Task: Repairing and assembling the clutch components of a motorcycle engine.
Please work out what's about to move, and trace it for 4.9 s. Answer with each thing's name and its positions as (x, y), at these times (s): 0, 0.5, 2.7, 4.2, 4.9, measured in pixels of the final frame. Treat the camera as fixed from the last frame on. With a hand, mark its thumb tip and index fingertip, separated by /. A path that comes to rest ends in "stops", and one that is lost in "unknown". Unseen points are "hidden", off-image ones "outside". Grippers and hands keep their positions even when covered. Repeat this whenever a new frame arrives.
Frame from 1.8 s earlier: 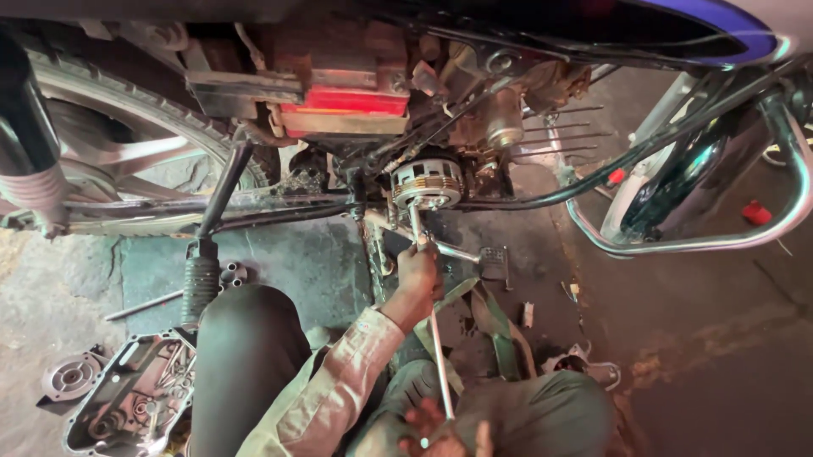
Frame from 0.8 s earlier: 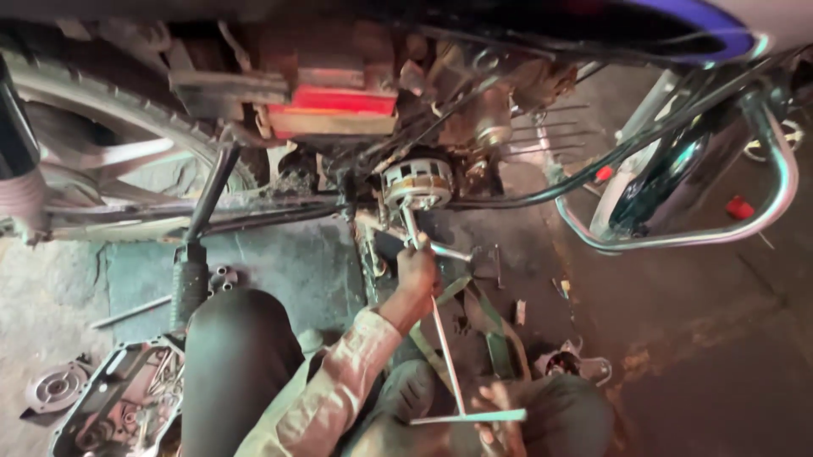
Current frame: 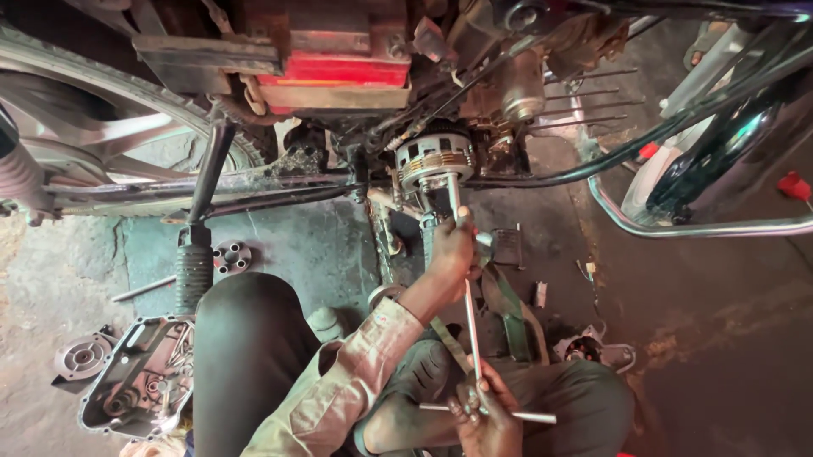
steel T-handle socket wrench: (469, 298) (476, 300) (407, 339) (230, 277) (230, 277)
round clutch hub and plate assembly: (436, 168) (436, 168) (436, 168) (431, 182) (437, 190)
left hand: (465, 211)/(470, 232) (470, 220)/(478, 236) (441, 163)/(417, 185) (434, 180)/(407, 182) (461, 223)/(410, 193)
right hand: (482, 386)/(472, 359) (495, 388)/(482, 371) (505, 429)/(484, 429) (475, 190)/(459, 185) (498, 196)/(472, 174)

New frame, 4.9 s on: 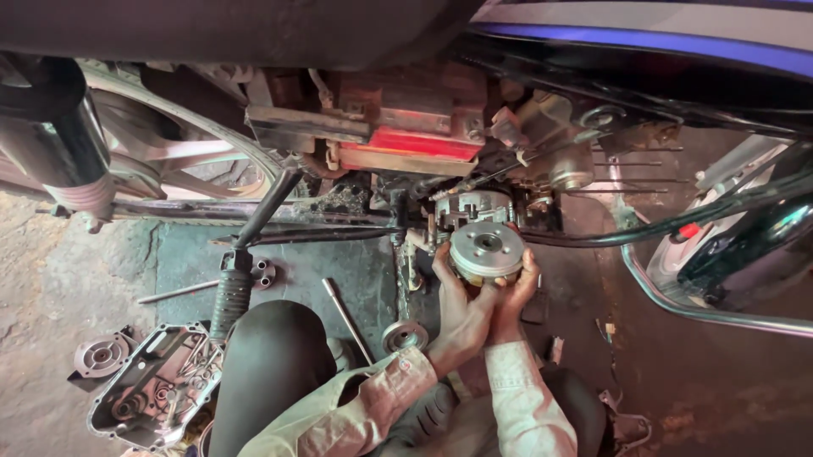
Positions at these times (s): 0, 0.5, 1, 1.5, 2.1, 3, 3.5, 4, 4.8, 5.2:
round clutch hub and plate assembly: (486, 251) (476, 235) (476, 223) (480, 220) stops
left hand: (499, 278)/(451, 241) (478, 243)/(436, 221) (460, 226)/(434, 216) (460, 234)/(459, 204) (469, 224)/(452, 209) (466, 223)/(455, 202) (460, 228)/(458, 203) (461, 229)/(459, 199) (469, 227)/(458, 206) (469, 225)/(460, 206)
right hand: (533, 254)/(509, 227) (508, 232)/(493, 226) (489, 215)/(499, 215) (509, 216)/(487, 209) (505, 216)/(496, 215) (489, 223)/(493, 218) (511, 216)/(487, 209) (517, 214)/(479, 204) (504, 210)/(493, 209) (503, 214)/(499, 221)

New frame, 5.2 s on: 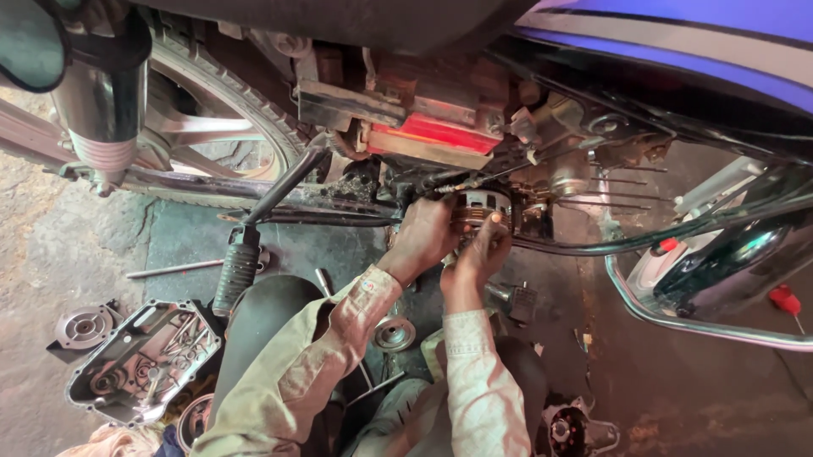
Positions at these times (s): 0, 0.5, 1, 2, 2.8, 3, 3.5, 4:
round clutch hub and plate assembly: (478, 220) (480, 218) (473, 250) (481, 283) (449, 270) (508, 282) (545, 306) (485, 304)
left hand: (466, 225)/(458, 206) (470, 224)/(461, 195) (454, 229)/(456, 207) (503, 302)/(472, 241) (445, 246)/(468, 245) (516, 323)/(499, 251) (569, 364)/(551, 263) (482, 272)/(499, 246)
right hand: (496, 217)/(491, 225) (502, 216)/(492, 220) (496, 244)/(485, 241) (522, 279)/(492, 254) (406, 387)/(398, 374) (543, 327)/(519, 305) (547, 361)/(536, 329) (515, 301)/(523, 285)

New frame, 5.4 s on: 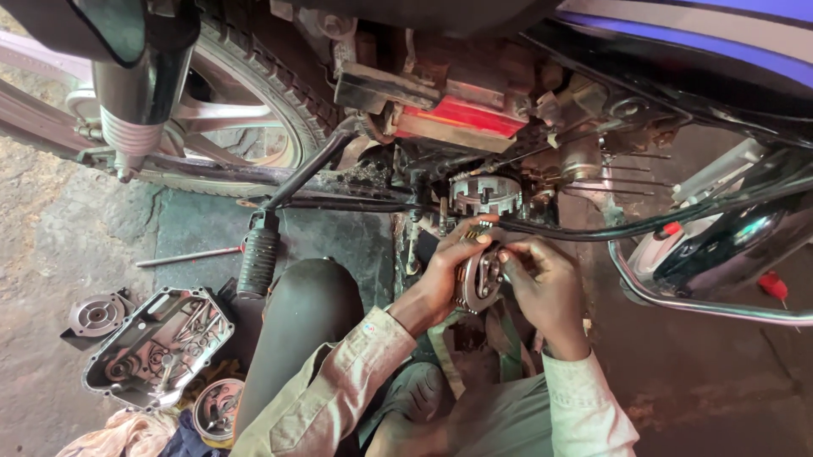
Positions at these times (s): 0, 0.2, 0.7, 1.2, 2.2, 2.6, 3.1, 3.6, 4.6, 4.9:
left hand: (484, 241)/(497, 220) (484, 241)/(498, 221) (485, 243)/(489, 213) (492, 270)/(494, 215) (483, 263)/(495, 217) (486, 274)/(499, 223) (481, 271)/(495, 220) (478, 288)/(497, 238) stops
right hand: (504, 257)/(508, 252) (503, 262)/(504, 253) (492, 283)/(498, 283) (496, 290)/(498, 287) (495, 291)/(497, 286) (493, 301)/(497, 294) (499, 291)/(498, 297) (498, 307)/(495, 298) (503, 290)/(503, 288) (503, 288)/(506, 278)

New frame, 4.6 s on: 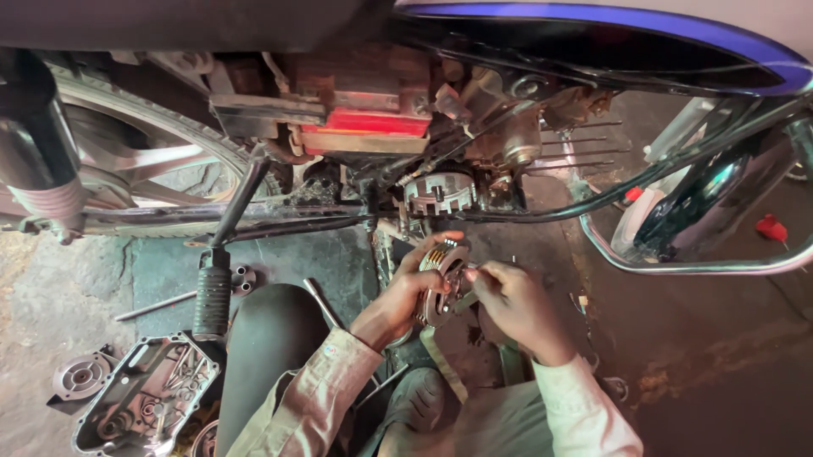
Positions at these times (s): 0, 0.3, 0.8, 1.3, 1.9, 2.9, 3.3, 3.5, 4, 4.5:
round clutch hub and plate assembly: (443, 282) (442, 281) (438, 276) (443, 269) (454, 228) (444, 214) stops
left hand: (441, 289)/(457, 237) (439, 288)/(459, 235) (441, 280)/(459, 234) (423, 252)/(437, 235) (437, 235)/(429, 210) (424, 222)/(411, 206) (424, 219)/(413, 208) (425, 220)/(414, 210) (415, 221)/(407, 203) (420, 216)/(409, 202)
right hand: (470, 282)/(472, 279) (468, 281)/(472, 269) (451, 283)/(453, 278) (460, 275)/(464, 256) (443, 241)/(473, 211) (449, 225)/(472, 215) (446, 223)/(467, 219) stops

